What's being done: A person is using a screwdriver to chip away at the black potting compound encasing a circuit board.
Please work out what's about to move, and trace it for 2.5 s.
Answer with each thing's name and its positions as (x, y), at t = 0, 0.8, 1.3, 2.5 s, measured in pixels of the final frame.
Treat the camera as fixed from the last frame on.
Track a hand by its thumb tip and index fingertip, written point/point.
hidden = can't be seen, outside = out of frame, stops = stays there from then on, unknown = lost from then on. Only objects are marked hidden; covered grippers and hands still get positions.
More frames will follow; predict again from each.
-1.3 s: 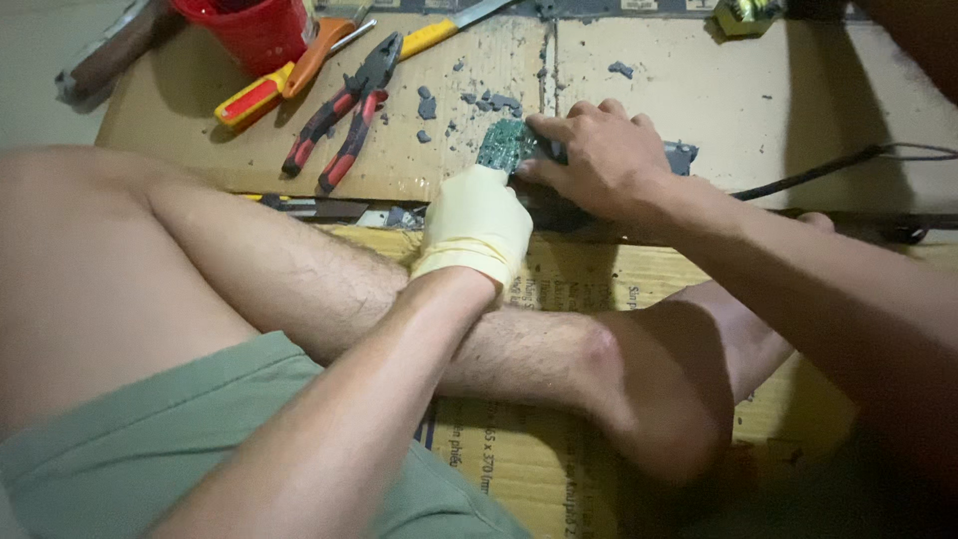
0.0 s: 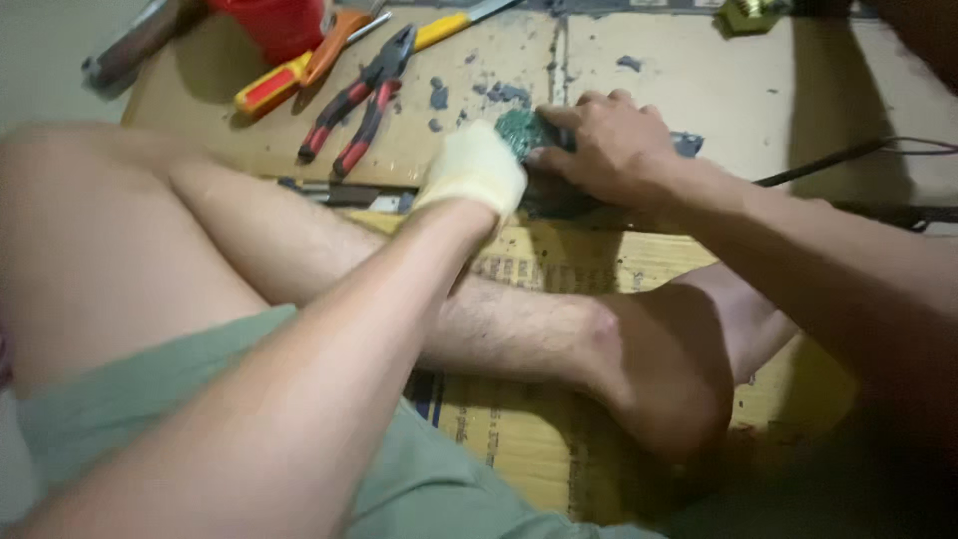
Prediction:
small screwdriver: hidden (502, 161) (480, 145) (499, 159)
left hand: (498, 187)/(510, 201) (475, 173)/(489, 191) (463, 168)/(468, 178) (474, 183)/(493, 186)

